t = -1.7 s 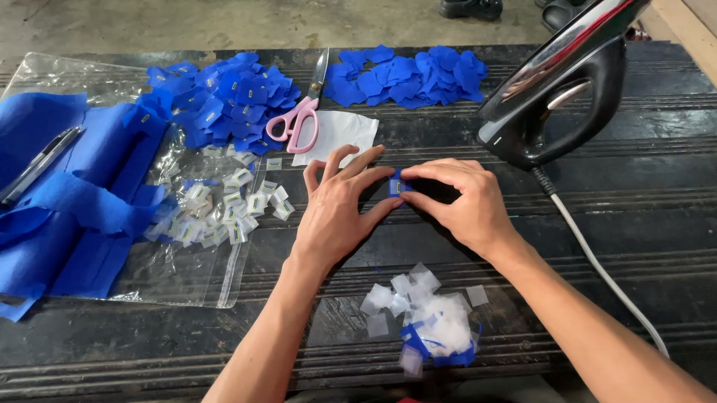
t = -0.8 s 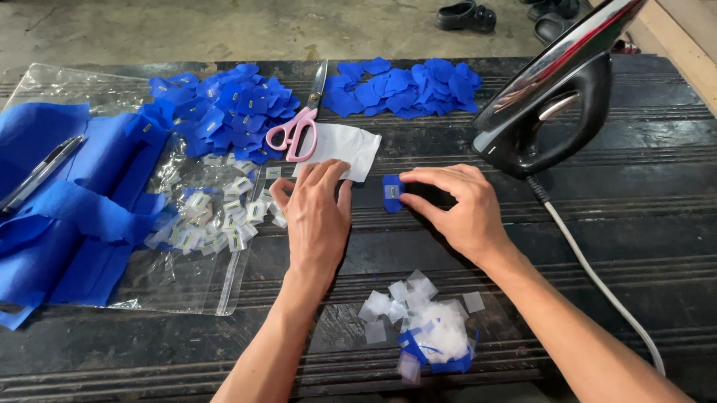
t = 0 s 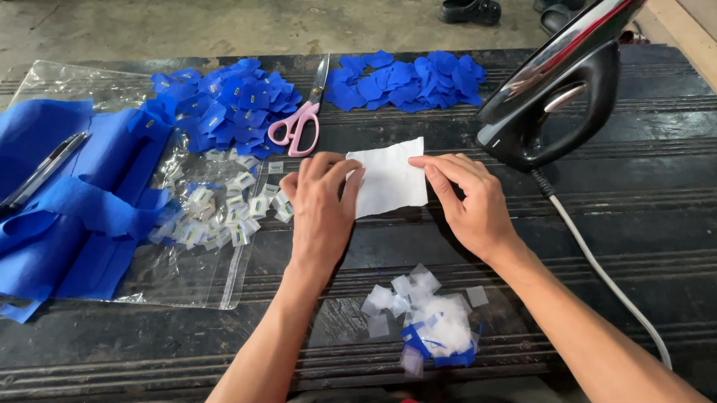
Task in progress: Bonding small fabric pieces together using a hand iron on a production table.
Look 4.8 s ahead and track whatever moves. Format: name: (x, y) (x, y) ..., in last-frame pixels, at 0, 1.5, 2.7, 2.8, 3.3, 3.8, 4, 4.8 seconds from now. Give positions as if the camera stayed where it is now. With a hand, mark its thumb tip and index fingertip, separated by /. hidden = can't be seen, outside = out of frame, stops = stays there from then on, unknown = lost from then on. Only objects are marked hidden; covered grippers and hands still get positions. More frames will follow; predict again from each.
black and chrome iron: (557, 94) (557, 94) (549, 81) (544, 74) (498, 163) (503, 193) (497, 196) (481, 195)
white pressing sheet: (387, 177) (391, 190) (397, 190) (398, 190) (397, 192) (396, 191) (392, 191) (385, 191)
left hand: (360, 174)/(360, 169) (398, 210)/(383, 174) (401, 209)/(382, 174) (403, 209)/(382, 174) (404, 214)/(382, 175) stops
right hand: (426, 166)/(410, 160) (409, 192)/(414, 175) (584, 87)/(590, 95) (580, 66)/(586, 79) (489, 126)/(509, 131) (484, 176)/(515, 158) (479, 182)/(505, 158) (463, 185)/(483, 154)

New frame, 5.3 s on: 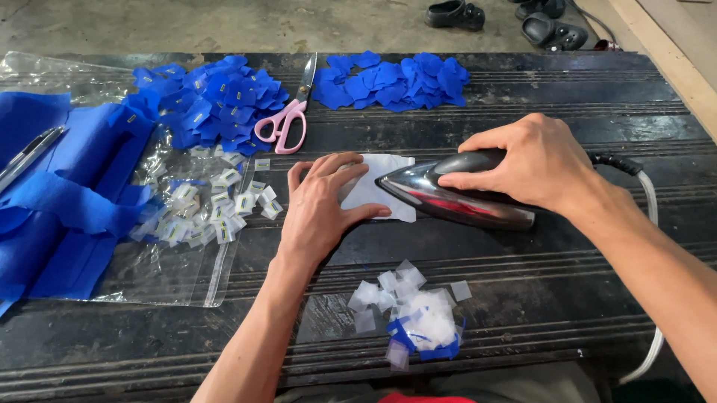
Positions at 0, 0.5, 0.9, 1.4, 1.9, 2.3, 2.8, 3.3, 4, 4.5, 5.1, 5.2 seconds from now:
black and chrome iron: (463, 189) (463, 193) (461, 191) (490, 160) (541, 78) (550, 85) stops
white pressing sheet: (370, 188) (371, 186) (368, 187) (381, 186) (381, 186) (380, 185) (381, 186) (380, 185) (378, 174) (381, 172) stops
left hand: (388, 212)/(367, 172) (389, 214)/(368, 174) (389, 213)/(369, 173) (389, 212)/(367, 175) (390, 213)/(367, 174) (389, 212)/(367, 174) (390, 210)/(372, 181) (405, 229)/(377, 175) (387, 209)/(384, 204) (376, 185)/(372, 186) (373, 177)/(367, 181) (372, 178)/(367, 181)
right hand: (448, 182)/(466, 152) (449, 186)/(463, 158) (444, 183)/(463, 154) (480, 134)/(493, 131) (582, 49)/(580, 71) (588, 64)/(583, 90) (522, 106)/(530, 108) (402, 193)/(404, 179) (413, 179)/(405, 177) (421, 175)/(416, 172) (406, 196)/(398, 195) (408, 193)/(397, 192)

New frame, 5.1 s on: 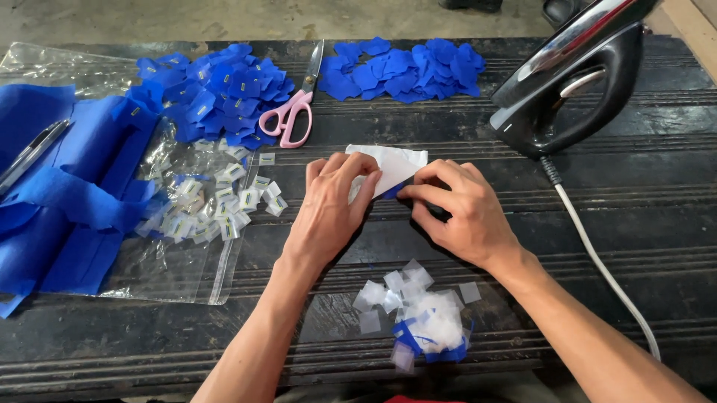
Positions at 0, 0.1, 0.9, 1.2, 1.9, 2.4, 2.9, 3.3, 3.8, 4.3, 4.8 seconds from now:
white pressing sheet: (389, 166) (389, 165) (388, 166) (385, 161) (346, 140) (339, 133) (331, 132) stops
left hand: (380, 175)/(374, 179) (379, 176)/(374, 180) (387, 187)/(380, 176) (377, 179)/(374, 180) (351, 180)/(354, 163) (348, 171)/(346, 148) (387, 197)/(383, 174) stops
right hand: (414, 195)/(406, 195) (416, 192)/(405, 192) (413, 197)/(404, 196) (412, 196)/(403, 195) (417, 193)/(405, 193) (418, 189)/(403, 187) (404, 180)/(402, 168) (396, 187)/(397, 170) stops

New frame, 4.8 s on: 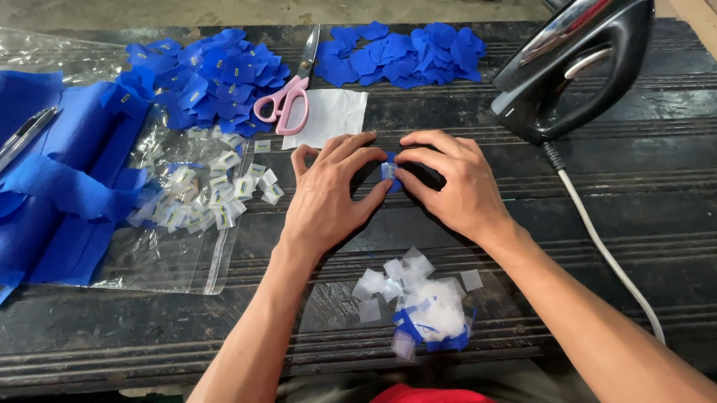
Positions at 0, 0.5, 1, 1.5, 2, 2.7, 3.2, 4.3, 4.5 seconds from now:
small blue fabric piece: (390, 172) (390, 172) (393, 172) (392, 174) (388, 161) (383, 159) stops
small clear label film: (389, 170) (389, 170) (412, 177) (410, 266) (412, 265) hidden hidden hidden hidden
left hand: (387, 186)/(385, 160) (388, 187)/(385, 160) (386, 185)/(384, 160) (384, 183)/(382, 167) (381, 170)/(383, 150) (368, 167)/(363, 125) (377, 172)/(372, 129) (375, 168)/(367, 126) (373, 164)/(364, 126)
right hand: (399, 171)/(397, 161) (399, 170)/(397, 161) (417, 172)/(425, 170) (420, 264)/(418, 258) (400, 152)/(394, 122) (389, 166)/(396, 133) (386, 167)/(392, 142) (390, 161)/(393, 142) (390, 161)/(391, 143)

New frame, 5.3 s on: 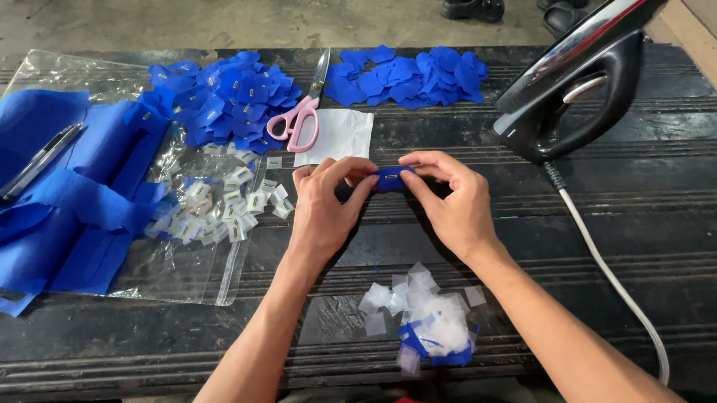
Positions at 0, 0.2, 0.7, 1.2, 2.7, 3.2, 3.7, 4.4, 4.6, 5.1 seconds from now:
left hand: (380, 182)/(377, 172) (378, 181)/(377, 173) (373, 172)/(373, 169) (261, 108)/(266, 102) (379, 157)/(375, 155) (374, 154)/(375, 156) (374, 152)/(375, 153) (373, 155)/(375, 155) (373, 155)/(374, 156) (374, 154)/(374, 162)
right hand: (400, 171)/(399, 160) (401, 172)/(400, 159) (403, 168)/(404, 157) (417, 166)/(409, 160) (401, 171)/(394, 160) (400, 100)/(404, 69) (394, 95)/(406, 70) (401, 112)/(408, 84) (406, 117)/(411, 106) (423, 58)/(434, 51)

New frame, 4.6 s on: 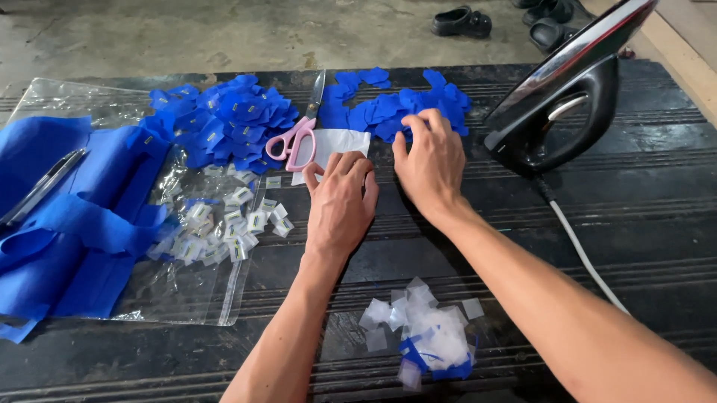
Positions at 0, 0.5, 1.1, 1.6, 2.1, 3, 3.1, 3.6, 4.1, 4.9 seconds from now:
small blue fabric piece: hidden hidden (409, 51) (408, 164) (411, 192) (397, 196) stops
small clear label film: (273, 181) (273, 181) (273, 181) (273, 181) (273, 181) hidden hidden hidden hidden (398, 197)
left hand: (370, 174)/(371, 176) (372, 174)/(371, 181) (371, 172)/(371, 176) (368, 177)/(372, 176) (364, 184)/(371, 175) (320, 184)/(326, 170) (289, 188)/(286, 177) (287, 182)/(271, 184) (294, 169)/(292, 168) (399, 200)/(397, 185)
right hand: (401, 136)/(406, 125) (416, 79)/(426, 72) (399, 62)/(401, 70) (416, 171)/(414, 168) (427, 188)/(420, 180) (410, 191)/(404, 179) (410, 192)/(406, 180) (416, 192)/(408, 181) (417, 192)/(410, 181) (403, 198)/(403, 182)

